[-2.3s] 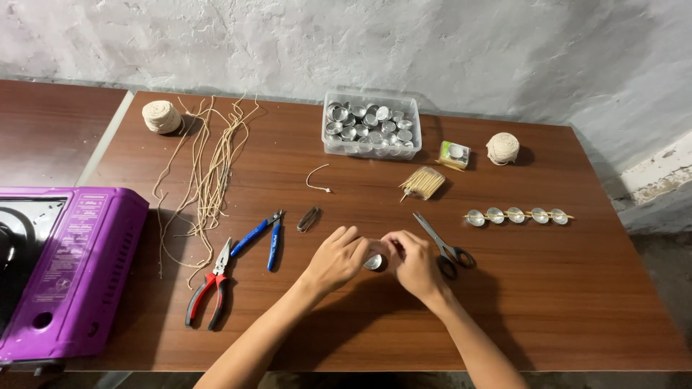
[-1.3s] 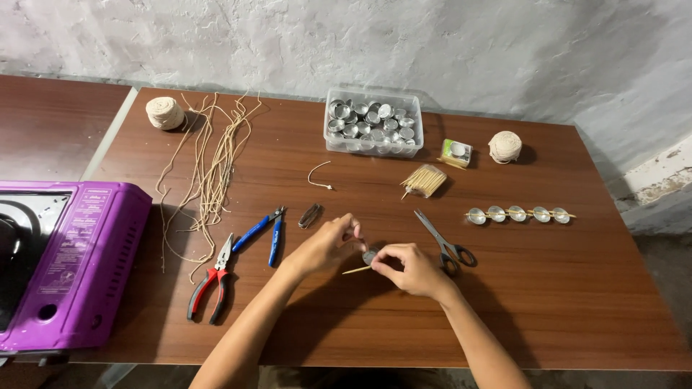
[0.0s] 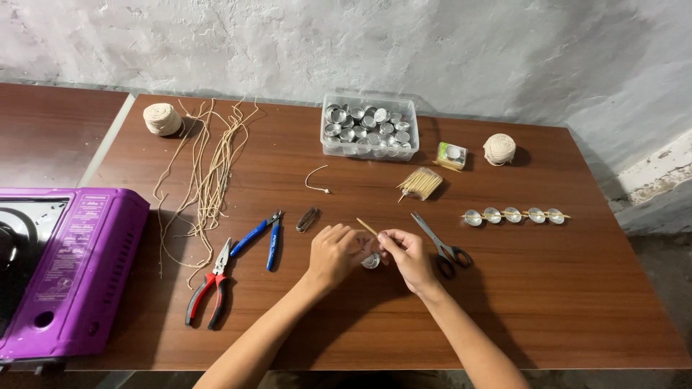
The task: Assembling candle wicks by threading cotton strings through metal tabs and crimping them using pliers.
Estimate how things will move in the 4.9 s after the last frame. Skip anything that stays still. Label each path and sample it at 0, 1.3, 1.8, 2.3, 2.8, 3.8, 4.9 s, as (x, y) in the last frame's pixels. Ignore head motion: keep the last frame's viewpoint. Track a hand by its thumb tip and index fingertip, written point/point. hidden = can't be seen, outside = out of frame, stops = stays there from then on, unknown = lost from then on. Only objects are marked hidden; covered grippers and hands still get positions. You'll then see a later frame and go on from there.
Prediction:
thin wooden stick: (373, 231) hidden hidden (367, 237) (374, 240) (380, 247) (380, 252)
left hand: (371, 241)/(367, 238) (374, 263)/(373, 259) (371, 246)/(366, 245) (368, 248)/(366, 245) (373, 250)/(372, 246) (383, 258)/(383, 256) (380, 260)/(381, 265)
right hand: (379, 236)/(374, 239) (371, 264)/(374, 271) (372, 248)/(372, 250) (372, 250)/(370, 252) (377, 243)/(375, 238) (376, 244)/(373, 251) (377, 250)/(377, 246)

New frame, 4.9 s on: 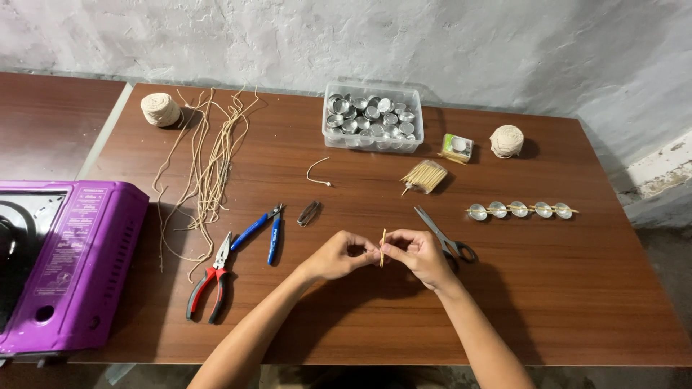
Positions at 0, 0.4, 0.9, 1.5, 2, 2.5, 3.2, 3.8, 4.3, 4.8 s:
thin wooden stick: (383, 247) (381, 240) (383, 241) (385, 235) (393, 237) hidden hidden hidden hidden hidden
left hand: (382, 256)/(383, 260) (377, 251)/(377, 255) (379, 253)/(381, 255) (377, 249)/(376, 249) (375, 230)/(373, 219) (379, 239)/(370, 213) stops

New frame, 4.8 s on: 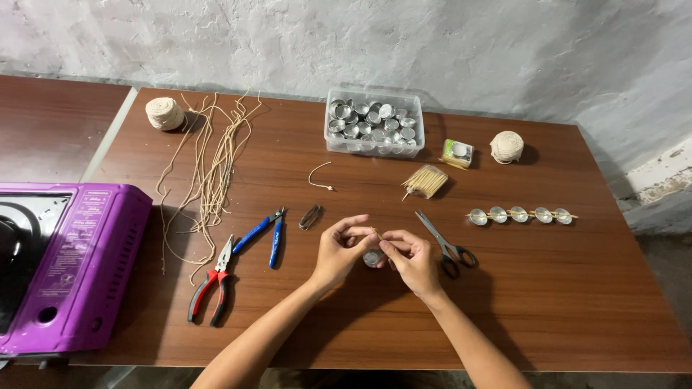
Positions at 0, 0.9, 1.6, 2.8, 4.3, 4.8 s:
left hand: (379, 238)/(371, 215) (381, 238)/(373, 213) (237, 307)/(188, 301) (378, 231)/(378, 229) (385, 243)/(382, 234) (379, 245)/(378, 234)

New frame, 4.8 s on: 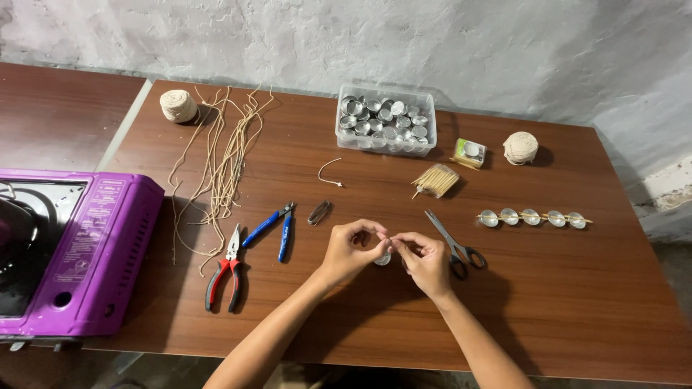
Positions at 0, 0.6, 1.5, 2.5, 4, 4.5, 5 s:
thin wooden stick: hidden hidden (407, 230) hidden (380, 225) (385, 225) (386, 224)
blue-handled wire cutters: (278, 223) (278, 223) (280, 225) (383, 222) (408, 228) (406, 238) (406, 236)
left hand: (387, 243)/(386, 232) (388, 241)/(383, 227) (287, 249)/(264, 229) (402, 221)/(399, 214) (370, 210)/(373, 207) (374, 211)/(373, 206) (375, 213)/(375, 209)
right hand: (394, 239)/(391, 240) (393, 239)/(390, 239) (407, 228)/(405, 228) (404, 229)/(422, 235) (431, 245)/(432, 255) (403, 243)/(400, 225) (403, 241)/(394, 223)

